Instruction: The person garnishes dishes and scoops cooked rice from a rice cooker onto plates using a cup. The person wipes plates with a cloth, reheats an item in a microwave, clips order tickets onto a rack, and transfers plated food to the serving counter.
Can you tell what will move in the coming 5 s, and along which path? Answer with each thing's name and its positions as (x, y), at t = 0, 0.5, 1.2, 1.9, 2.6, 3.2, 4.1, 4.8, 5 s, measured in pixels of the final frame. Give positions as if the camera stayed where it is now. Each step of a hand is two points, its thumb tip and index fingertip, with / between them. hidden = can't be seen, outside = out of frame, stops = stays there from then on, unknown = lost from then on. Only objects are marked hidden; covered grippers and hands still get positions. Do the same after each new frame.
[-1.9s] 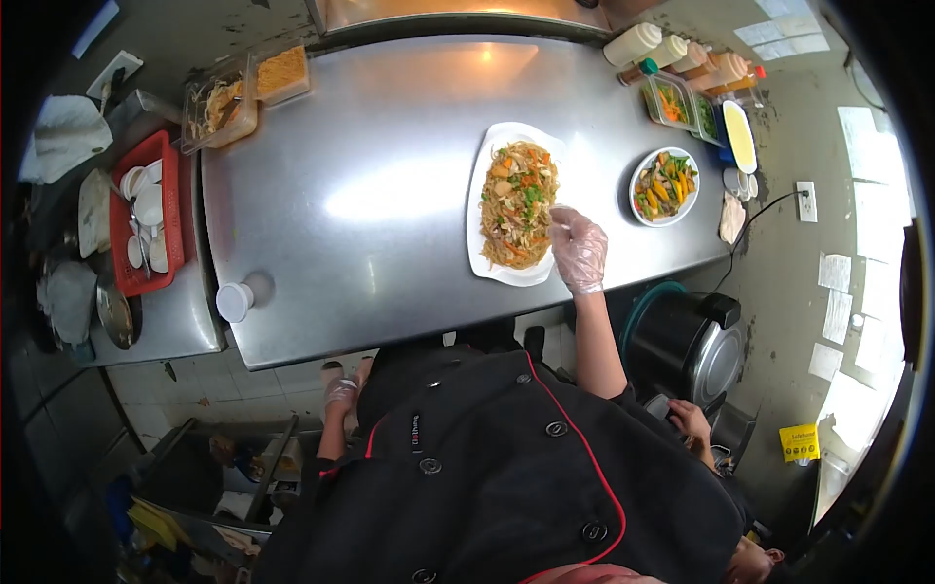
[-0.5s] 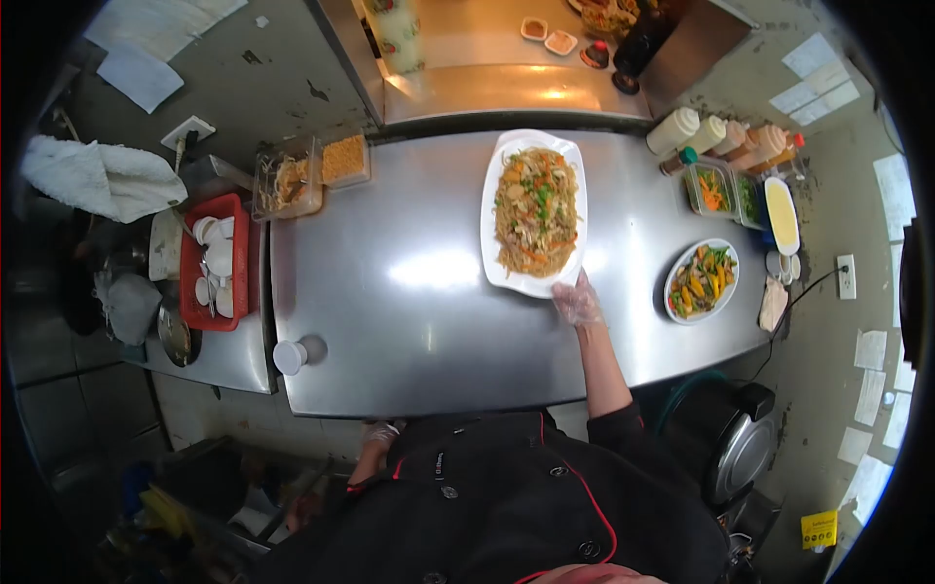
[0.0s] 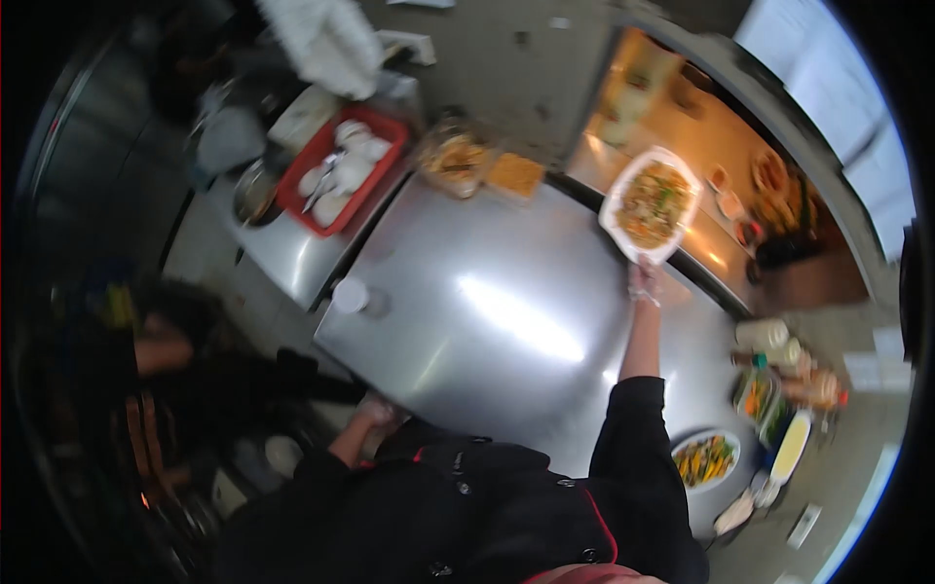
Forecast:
peach towel: hidden (395, 420) (539, 553) outside outside stops
left hand: (397, 408)/(399, 399) (393, 445)/(372, 429) (510, 580)/(517, 575) outside outside (629, 574)/(639, 568) (564, 553)/(569, 549) outside outside
right hand: (643, 257)/(649, 242) (520, 398)/(521, 366) outside outside unknown

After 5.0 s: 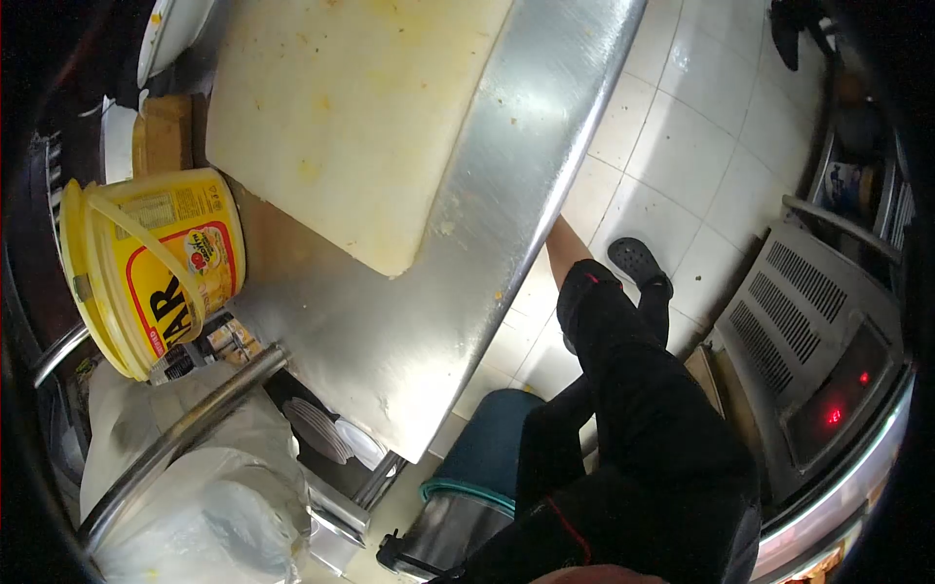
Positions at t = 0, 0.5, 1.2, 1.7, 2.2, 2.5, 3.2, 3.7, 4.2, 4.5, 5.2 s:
white leaf-shaped bowl: hidden hidden (589, 311) outside outside outside outside outside outside outside outside
left hand: (471, 526)/(474, 525) (477, 543)/(480, 540) (538, 544)/(537, 536) outside outside outside outside outside outside outside outside
right hand: (532, 166)/(533, 176) (515, 189)/(532, 188) (638, 300)/(634, 271) (473, 557)/(458, 539) outside outside outside outside outside outside outside

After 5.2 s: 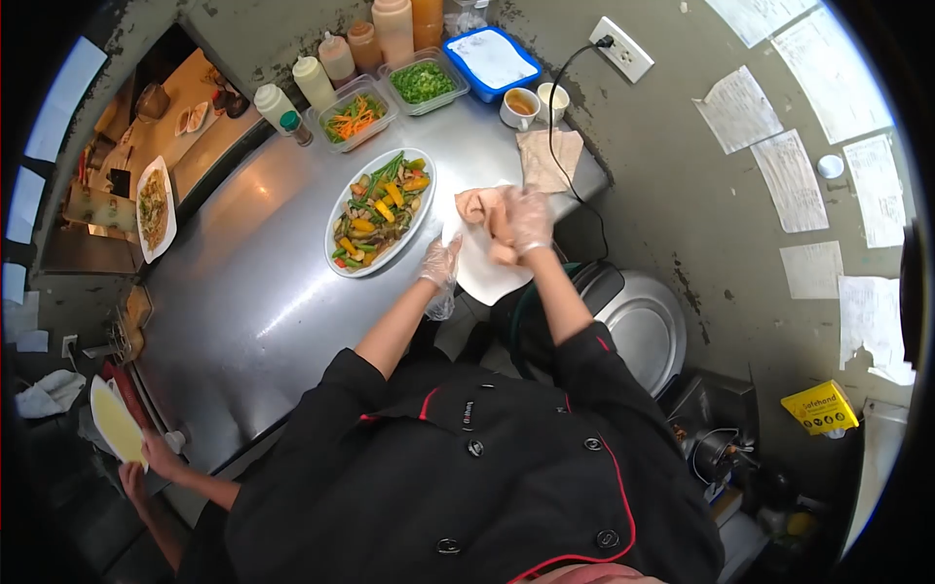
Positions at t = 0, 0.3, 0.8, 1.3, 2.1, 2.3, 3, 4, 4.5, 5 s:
peach towel: (492, 219) (478, 257) (574, 317) (710, 339) (772, 199) (735, 218) stops
white leaf-shaped bowl: (489, 248) (492, 225) (504, 154) (504, 154) (504, 154) (504, 154) (494, 151) (545, 295) (536, 293) (576, 296)
rice cooker lid: (637, 333) (637, 333) (637, 333) (637, 333) (637, 333) (637, 333) (718, 430) (717, 440) stops
purple cup: hidden hidden hidden hidden hidden hidden (624, 388) (661, 360) (650, 329) (622, 320)
blue rice paddle: hidden hidden hidden hidden hidden hidden (654, 363) (646, 349) (607, 368) (607, 368)
left hand: (462, 238)/(460, 239) (455, 229)/(466, 233) (490, 228)/(486, 228) (649, 300)/(666, 279) (808, 163)/(812, 153) (701, 219)/(728, 200) (474, 162)/(480, 162) (476, 305)/(477, 300) (465, 307)/(468, 306) (486, 286)/(499, 289)
right hand: (504, 212)/(513, 196) (467, 247)/(472, 240) (592, 309)/(586, 309) (810, 358)/(794, 350) (827, 203)/(837, 190) (664, 248)/(684, 226) (772, 456)/(779, 467) (637, 371)/(642, 368) (626, 334)/(635, 329) (603, 326)/(614, 320)

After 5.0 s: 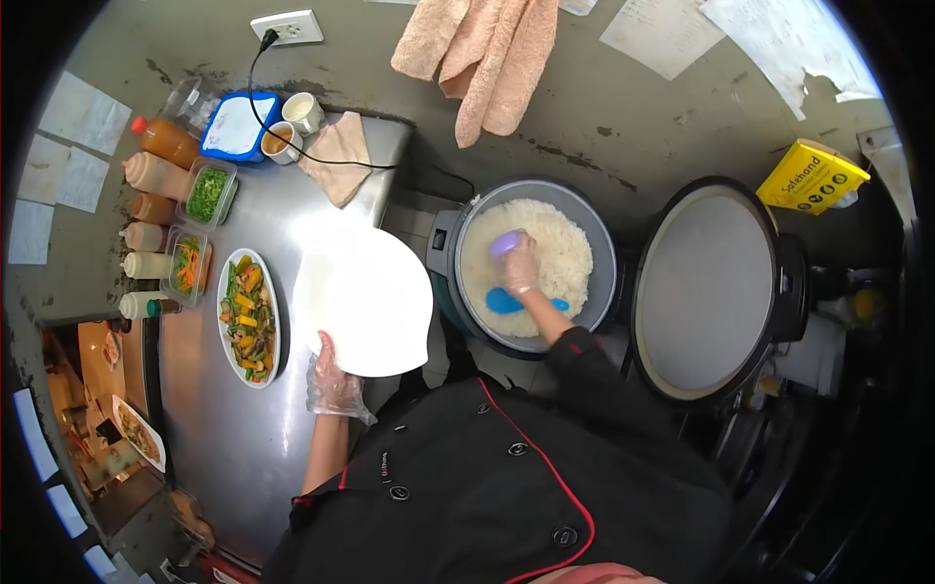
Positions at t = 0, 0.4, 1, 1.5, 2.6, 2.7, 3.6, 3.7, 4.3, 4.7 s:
white leaf-shaped bowl: (365, 302) (377, 304) (379, 297) (372, 299) (385, 291) (390, 283) (460, 266) (462, 272) (408, 269) (379, 280)
purple cup: (505, 244) (483, 258) (554, 254) (498, 240) (486, 271) (494, 274) (477, 299) (501, 260) (542, 252) (522, 264)
left hand: (321, 336)/(345, 323) (329, 333)/(354, 322) (336, 323)/(360, 315) (330, 328)/(351, 321) (344, 313)/(366, 309) (349, 303)/(369, 300) (428, 262)/(461, 261) (428, 265)/(460, 265) (363, 284)/(392, 277) (335, 298)/(362, 288)
right hand: (499, 260)/(509, 244) (496, 273)/(499, 260) (545, 258)/(557, 267) (497, 255)/(504, 254) (497, 276)/(496, 276) (510, 274)/(507, 278) (502, 329)/(496, 325) (515, 296)/(513, 291) (536, 264)/(541, 259) (515, 272)/(522, 274)

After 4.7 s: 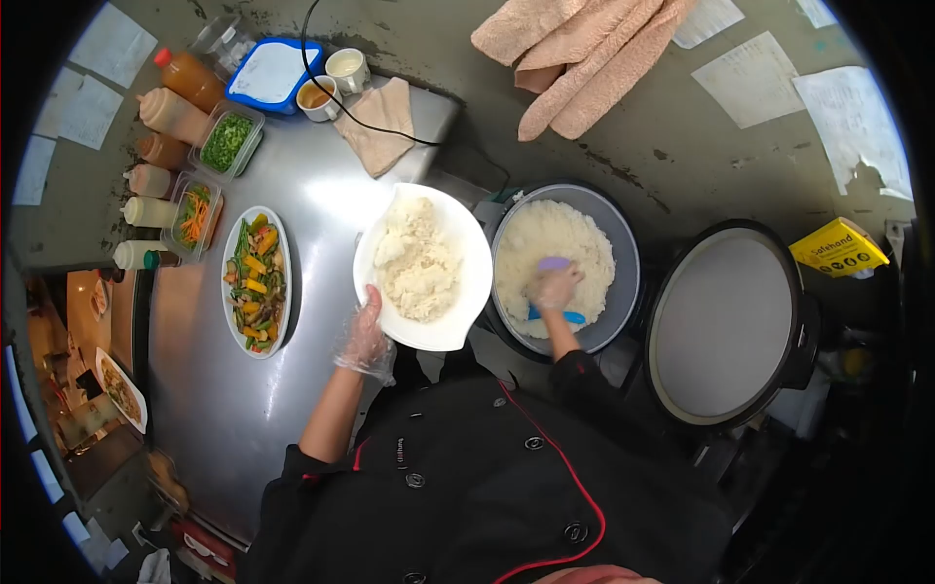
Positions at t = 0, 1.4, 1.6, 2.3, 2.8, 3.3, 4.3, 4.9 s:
white leaf-shaped bowl: (422, 267) (437, 273) (472, 267) (542, 279) (534, 267) (525, 254) (521, 285) (530, 289)
purple cup: (554, 267) (537, 295) (580, 291) (571, 317) (564, 275) (550, 304) (556, 299) (572, 278)
left hand: (367, 278)/(393, 269) (388, 284)/(403, 276) (433, 268)/(438, 269) (492, 268)/(521, 270) unknown
right hand: (541, 272)/(547, 275) (550, 291)/(552, 294) (603, 297)/(597, 289) (568, 352)/(574, 359) (560, 308)/(579, 318) (546, 344)/(546, 344) (562, 344)/(563, 345) (560, 317)/(563, 316)

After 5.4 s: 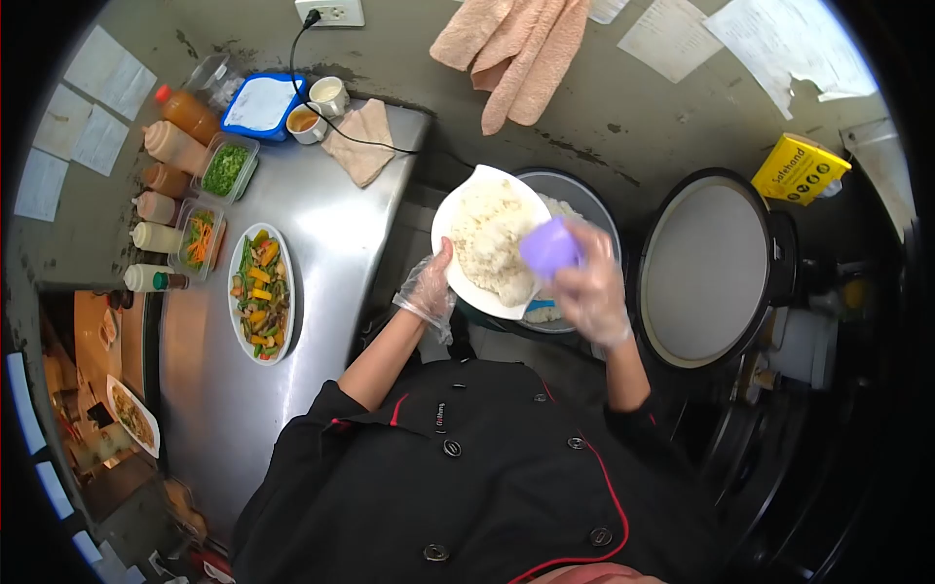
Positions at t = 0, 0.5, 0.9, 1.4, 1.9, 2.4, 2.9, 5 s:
white leaf-shaped bowl: (492, 242) (481, 228) (412, 246) (388, 265) (387, 276) (400, 272) (463, 252) hidden
purple cup: (551, 248) (489, 266) (547, 221) (494, 270) (499, 259) (499, 273) (593, 258) (518, 266)
left hand: (446, 236)/(473, 234) (436, 235)/(464, 233) (361, 260)/(388, 251) (338, 292)/(361, 278) (337, 300)/(360, 286) (348, 293)/(370, 279) (417, 253)/(442, 250) unknown
right hand: (555, 288)/(557, 287) (496, 304)/(493, 299) (546, 230)/(549, 222) (492, 284)/(491, 279) (508, 273)/(510, 266) (505, 285)/(511, 276) (611, 273)/(605, 260) unknown

